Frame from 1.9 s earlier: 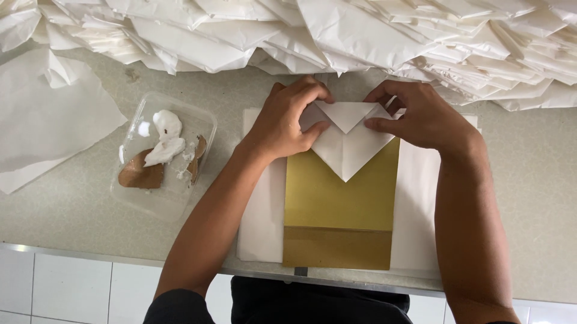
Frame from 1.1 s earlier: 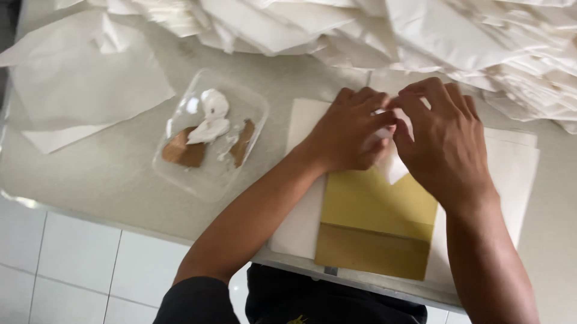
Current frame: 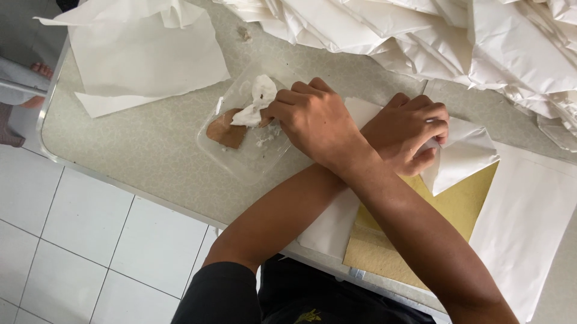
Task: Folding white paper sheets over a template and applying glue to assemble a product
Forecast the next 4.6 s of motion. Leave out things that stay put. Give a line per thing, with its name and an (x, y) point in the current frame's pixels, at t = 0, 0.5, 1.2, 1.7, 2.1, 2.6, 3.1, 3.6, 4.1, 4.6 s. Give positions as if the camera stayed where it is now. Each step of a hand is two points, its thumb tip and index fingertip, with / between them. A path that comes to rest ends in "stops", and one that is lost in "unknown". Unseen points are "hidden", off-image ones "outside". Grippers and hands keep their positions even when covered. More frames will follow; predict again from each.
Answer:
folded white paper sheet: (453, 153) (457, 152) (450, 160) (457, 153) (455, 152) (450, 156) (448, 155) (446, 158) (443, 162) (446, 153)
brown cardboard glue spreader: (268, 117) (292, 89) (529, 153) (464, 180) (455, 179) (452, 202) (458, 193) (484, 166) (461, 153) (448, 172)
left hand: (429, 152)/(431, 143) (432, 153)/(437, 142) (425, 153)/(439, 157) (428, 152)/(447, 154) (431, 153)/(441, 160) (430, 153)/(440, 154) (428, 151)/(439, 153) (422, 147)/(439, 150) (420, 146)/(439, 144) (417, 145)/(438, 145)
right hand: (285, 106)/(277, 119) (296, 94)/(299, 87) (517, 165)/(538, 150) (469, 172)/(479, 193) (462, 173)/(466, 188) (451, 185)/(451, 194) (458, 181)/(466, 192) (487, 169)/(485, 159) (460, 153)/(468, 150) (450, 169)/(454, 166)

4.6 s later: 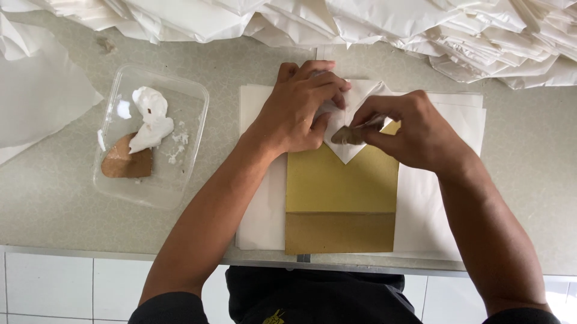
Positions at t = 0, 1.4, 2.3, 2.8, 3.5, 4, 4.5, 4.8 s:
brown cardboard glue spreader: (353, 135) (337, 150) (344, 153) (376, 131) (176, 145) (190, 136) stops
left hand: (321, 116)/(338, 111) (321, 117)/(337, 114) (322, 117)/(337, 114) (327, 114)/(341, 112) (328, 113)/(336, 116) (321, 133)/(333, 119) (313, 132)/(334, 121) (311, 132)/(331, 122)
right hand: (353, 133)/(354, 129) (346, 141)/(341, 156) (362, 153)/(346, 155) (370, 135)/(370, 114) (182, 135)/(173, 141) (341, 124)/(368, 143) (382, 141)/(387, 102) (374, 146)/(376, 108)

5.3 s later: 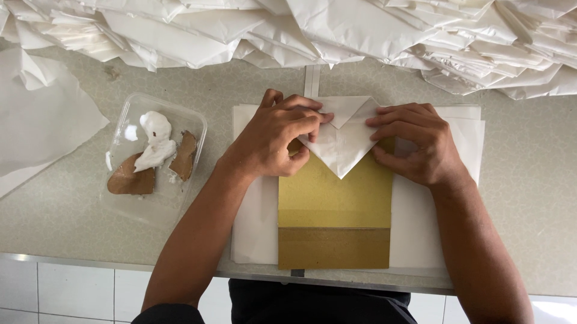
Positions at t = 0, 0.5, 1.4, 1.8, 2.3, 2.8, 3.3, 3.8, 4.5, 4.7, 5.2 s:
folded white paper sheet: (341, 135) (341, 132) (339, 128) (340, 124) (338, 122) stops
left hand: (301, 147)/(309, 144) (305, 146)/(304, 145) (313, 148)/(306, 148) (317, 141)/(307, 143) (314, 141)/(304, 140) (318, 134)/(303, 138) (316, 132)/(298, 139) (317, 129)/(311, 127) (320, 132)/(340, 119) (317, 132)/(337, 117) (316, 132)/(339, 114)
right hand: (371, 145)/(374, 142) (374, 143)/(380, 144) (365, 148)/(370, 147) (365, 141)/(371, 142) (361, 133)/(369, 138) (359, 132)/(368, 136) (358, 131)/(369, 136) (357, 131)/(368, 134) (358, 131)/(361, 129) (361, 136)/(361, 131) (359, 152)/(357, 132)

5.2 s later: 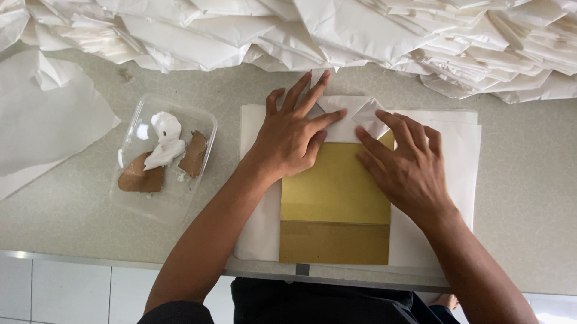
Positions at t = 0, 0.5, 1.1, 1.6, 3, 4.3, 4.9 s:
folded white paper sheet: (341, 121) (341, 120) (342, 121) (342, 120) (329, 118) (333, 119) (338, 114)
left hand: (321, 133)/(343, 116) (309, 137)/(343, 112) (305, 136)/(343, 113) (307, 130)/(340, 108) (297, 138)/(312, 86) (306, 143)/(328, 108) (321, 128)/(333, 125)
right hand: (362, 152)/(360, 133) (347, 140)/(348, 117) (338, 160)/(335, 137) (348, 164)/(345, 135) (339, 125)/(327, 105) (336, 143)/(339, 112) (354, 134)/(345, 126)

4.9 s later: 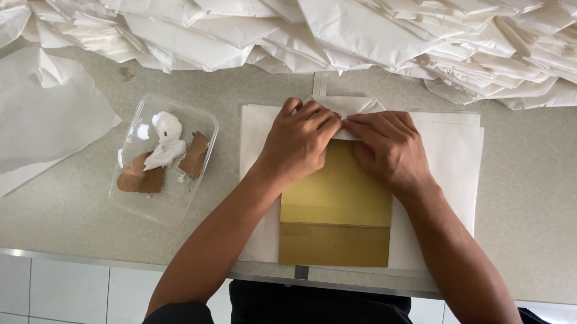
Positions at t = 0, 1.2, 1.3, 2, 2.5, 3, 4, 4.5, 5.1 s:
left hand: (325, 130)/(336, 128) (322, 129)/(322, 124) (321, 129)/(321, 124) (323, 127)/(320, 125) (326, 129)/(317, 128) (324, 125)/(316, 130) stops
right hand: (357, 137)/(349, 129) (358, 138)/(345, 116) (358, 138)/(348, 117) (360, 137)/(351, 119) (348, 141)/(345, 121) (352, 140)/(353, 121) (333, 141)/(337, 122) (340, 140)/(343, 122) (363, 139)/(362, 116)

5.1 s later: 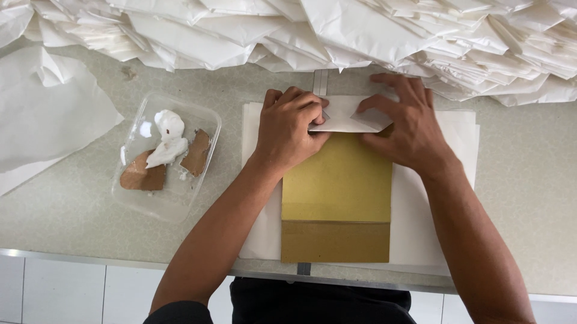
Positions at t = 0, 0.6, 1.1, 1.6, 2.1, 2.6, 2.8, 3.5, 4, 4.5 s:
left hand: (323, 123)/(313, 130) (324, 122)/(315, 129) (326, 129)/(306, 106) (323, 126)/(313, 136) (327, 136)/(323, 136) (329, 139)/(327, 135) stops
right hand: (362, 136)/(361, 114) (343, 148)/(358, 108) (315, 148)/(329, 111) (358, 138)/(367, 137) (345, 144)/(350, 127) (336, 146)/(344, 120) (337, 148)/(345, 114) (335, 148)/(347, 122) stops

